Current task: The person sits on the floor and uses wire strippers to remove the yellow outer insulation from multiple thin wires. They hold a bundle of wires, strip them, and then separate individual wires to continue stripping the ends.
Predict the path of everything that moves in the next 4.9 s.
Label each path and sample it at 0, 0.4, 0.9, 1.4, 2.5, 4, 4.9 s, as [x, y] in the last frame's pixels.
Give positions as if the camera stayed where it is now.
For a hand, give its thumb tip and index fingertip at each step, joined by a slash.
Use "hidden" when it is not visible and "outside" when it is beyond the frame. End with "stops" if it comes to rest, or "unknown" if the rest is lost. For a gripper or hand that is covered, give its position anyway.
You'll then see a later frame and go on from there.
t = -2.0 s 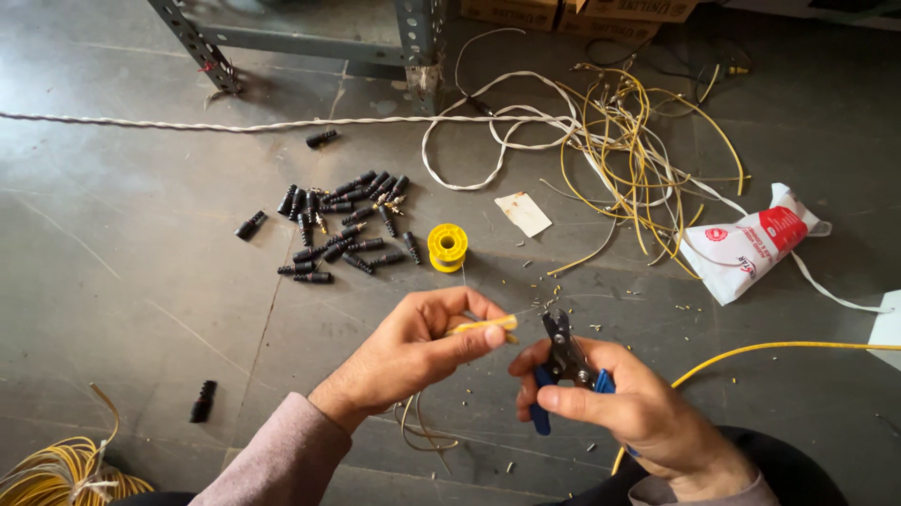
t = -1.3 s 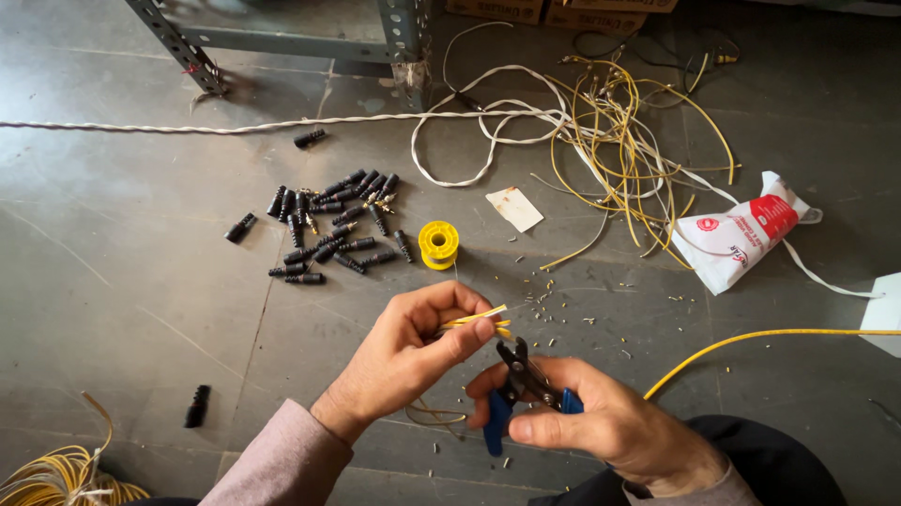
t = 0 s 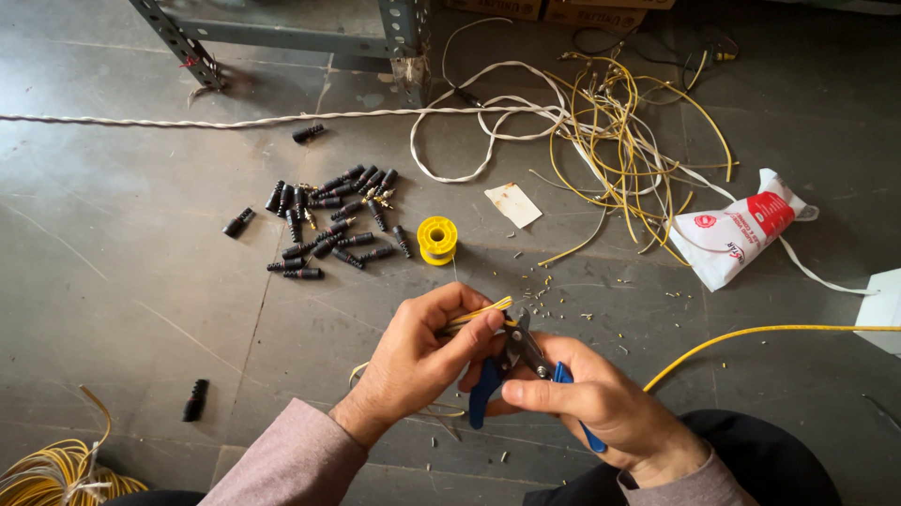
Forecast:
blue-handled wire strippers: [524, 365] [526, 359] [528, 356] [481, 379] [484, 397] [455, 469] [453, 465]
bundle of thin yellow and white wires: [450, 325] [454, 326] [436, 329] [399, 325] [356, 302] [389, 355] [399, 352]
left hand: [496, 322]/[495, 329] [490, 312]/[491, 321] [474, 296]/[482, 303] [443, 269]/[399, 287] [281, 211]/[307, 217] [359, 287]/[360, 329] [368, 287]/[373, 321]
right hand: [511, 387]/[476, 364] [497, 378]/[482, 365] [497, 382]/[496, 371] [445, 400]/[432, 366] [453, 400]/[448, 415] [434, 496]/[411, 447] [431, 491]/[410, 446]

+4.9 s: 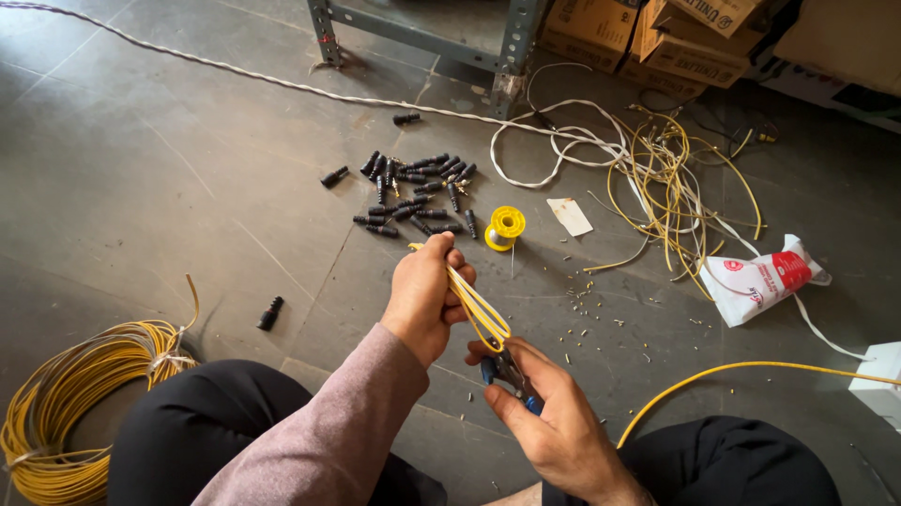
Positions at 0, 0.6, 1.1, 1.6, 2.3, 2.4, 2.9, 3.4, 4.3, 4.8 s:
blue-handled wire strippers: [510, 375] [519, 375] [521, 373] [530, 371] [528, 372] [528, 372] [527, 372] [527, 370] stops
bundle of thin yellow and white wires: [465, 292] [465, 290] [460, 289] [448, 267] [444, 258] [444, 259] [444, 256] stops
left hand: [449, 235]/[451, 261] [449, 234]/[452, 260] [448, 230]/[446, 257] [432, 218]/[449, 255] [431, 210]/[459, 264] [430, 210]/[459, 265] [433, 211]/[462, 265] [434, 210]/[461, 265] [446, 210]/[468, 268] [439, 206]/[464, 264]
right hand: [490, 391]/[474, 357] [486, 384]/[487, 375] [493, 392]/[483, 366] [502, 388]/[502, 352] [500, 377]/[509, 339] [501, 379]/[509, 339] [500, 379]/[508, 335] [501, 379]/[510, 336] [502, 373]/[506, 359] [494, 375]/[494, 348]

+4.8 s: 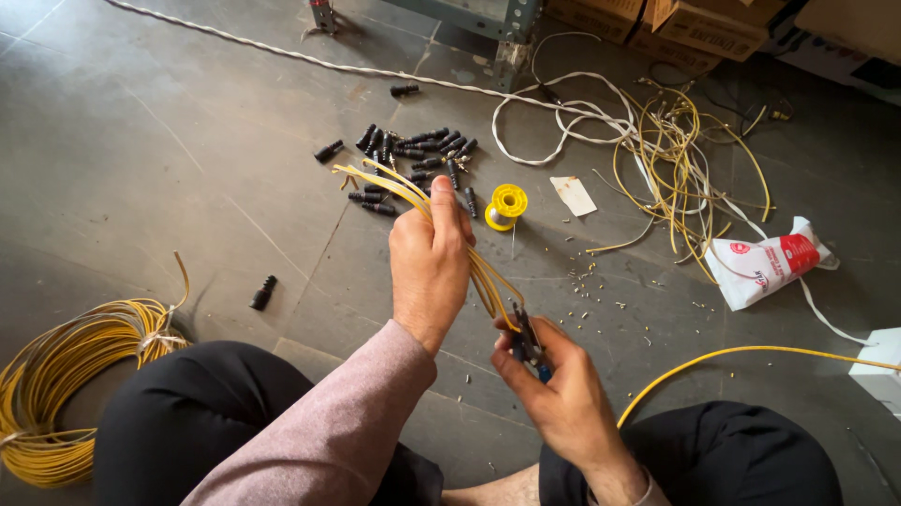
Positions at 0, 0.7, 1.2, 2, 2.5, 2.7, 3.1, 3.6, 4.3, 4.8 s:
blue-handled wire strippers: [528, 344] [599, 325] [547, 331] [470, 373] [564, 260] [512, 285] [531, 286] [530, 279] [543, 275] [529, 281]
bundle of thin yellow and white wires: [445, 228] [444, 227] [467, 225] [459, 242] [409, 254] [413, 250] [421, 217] [461, 227] [459, 212] [453, 198]
left hand: [441, 179]/[467, 241] [438, 177]/[466, 243] [495, 209]/[501, 269] [480, 169]/[480, 204] [480, 262]/[466, 275] [487, 266]/[470, 281] [517, 207]/[485, 205] [512, 250]/[517, 284] [506, 246]/[509, 257] [498, 246]/[500, 242]
right hand: [497, 356]/[497, 328] [567, 317]/[560, 311] [512, 332]/[508, 322] [450, 368]/[457, 365] [535, 271]/[526, 239] [484, 295]/[488, 299] [509, 276]/[503, 289] [509, 270]/[498, 286] [522, 268]/[515, 282] [508, 290]/[497, 288]

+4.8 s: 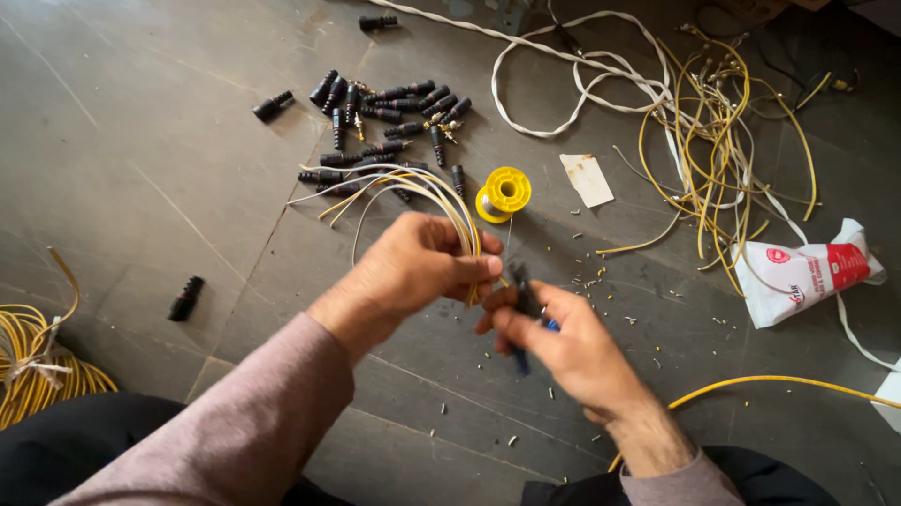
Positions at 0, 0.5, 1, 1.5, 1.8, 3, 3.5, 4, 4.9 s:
left hand: [493, 263]/[495, 254] [488, 260]/[491, 245] [493, 267]/[493, 251] [494, 269]/[494, 253] [488, 261]/[490, 254] [491, 270]/[497, 253] [477, 238]/[488, 238] [475, 234]/[482, 234] [484, 246]/[489, 247]
right hand: [502, 320]/[488, 312] [492, 332]/[484, 304] [489, 332]/[484, 303] [491, 333]/[486, 314] [492, 332]/[490, 328] [492, 333]/[484, 312] [487, 339]/[483, 324] [490, 329]/[489, 310] [487, 329]/[484, 316]

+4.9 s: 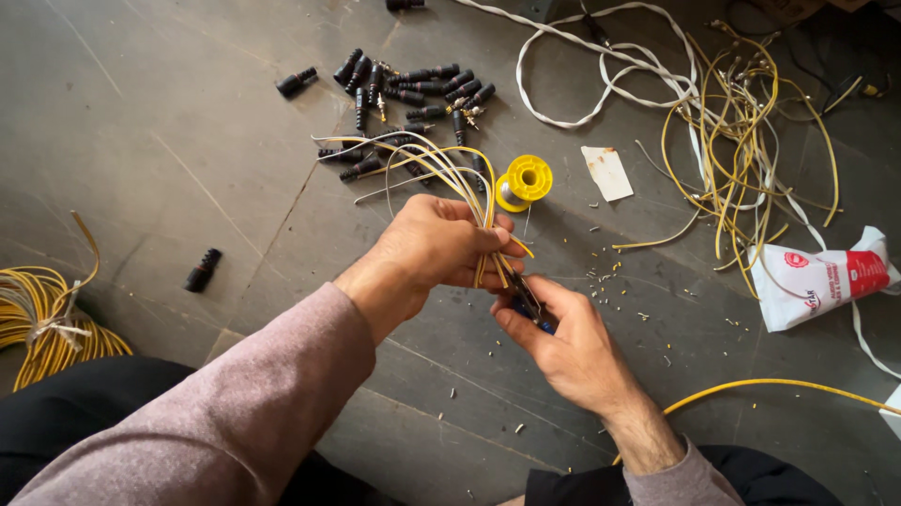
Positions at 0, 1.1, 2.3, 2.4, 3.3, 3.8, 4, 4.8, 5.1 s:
bundle of thin yellow and white wires: [453, 177] [458, 174] [469, 170] [470, 170] [466, 169] [462, 183] stops
left hand: [502, 230]/[507, 232] [499, 233]/[505, 229] [515, 228]/[522, 222] [515, 229]/[523, 220] [510, 204]/[520, 197] [503, 210]/[509, 199] [506, 211]/[510, 202] [507, 218]/[512, 212] [507, 216]/[512, 211]
right hand: [500, 315]/[497, 302] [495, 309]/[489, 285] [500, 309]/[492, 301] [501, 309]/[492, 302] [508, 313]/[501, 294] [502, 302]/[500, 282] [502, 303]/[500, 283] [503, 306]/[502, 292] [503, 307]/[501, 291]

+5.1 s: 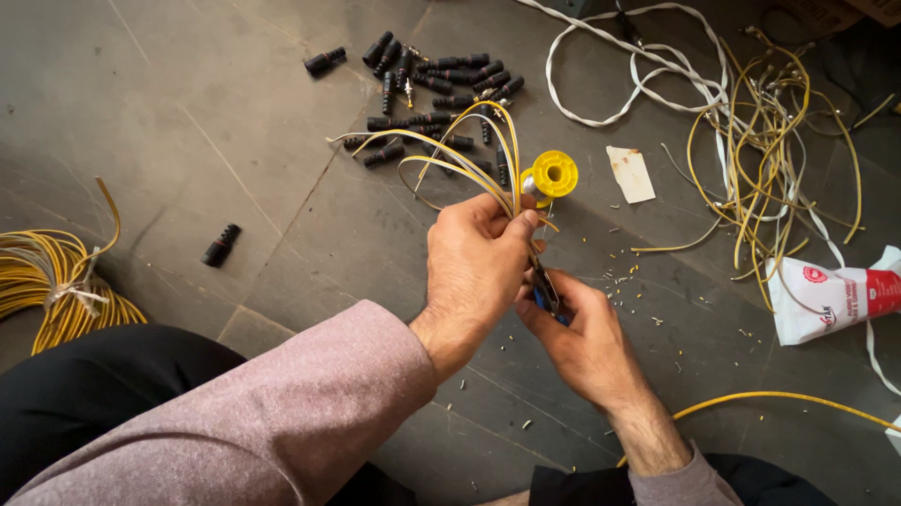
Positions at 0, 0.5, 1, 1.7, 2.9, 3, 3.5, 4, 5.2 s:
bundle of thin yellow and white wires: [489, 180] [485, 153] [476, 132] [480, 127] [487, 142] [487, 141] [483, 134] [480, 149] [521, 164]
left hand: [533, 212]/[537, 207] [524, 185]/[532, 187] [511, 155]/[519, 156] [513, 154]/[521, 152] [524, 172]/[535, 172] [524, 172]/[534, 170] [519, 162]/[528, 159] [517, 170]/[531, 175] [548, 184]/[578, 191]
right hand: [519, 305]/[517, 288] [519, 312]/[510, 304] [518, 315]/[508, 309] [526, 307]/[516, 303] [517, 308]/[511, 290] [518, 309]/[512, 293] [518, 317]/[515, 306] [505, 311]/[498, 299] [523, 305]/[500, 301]

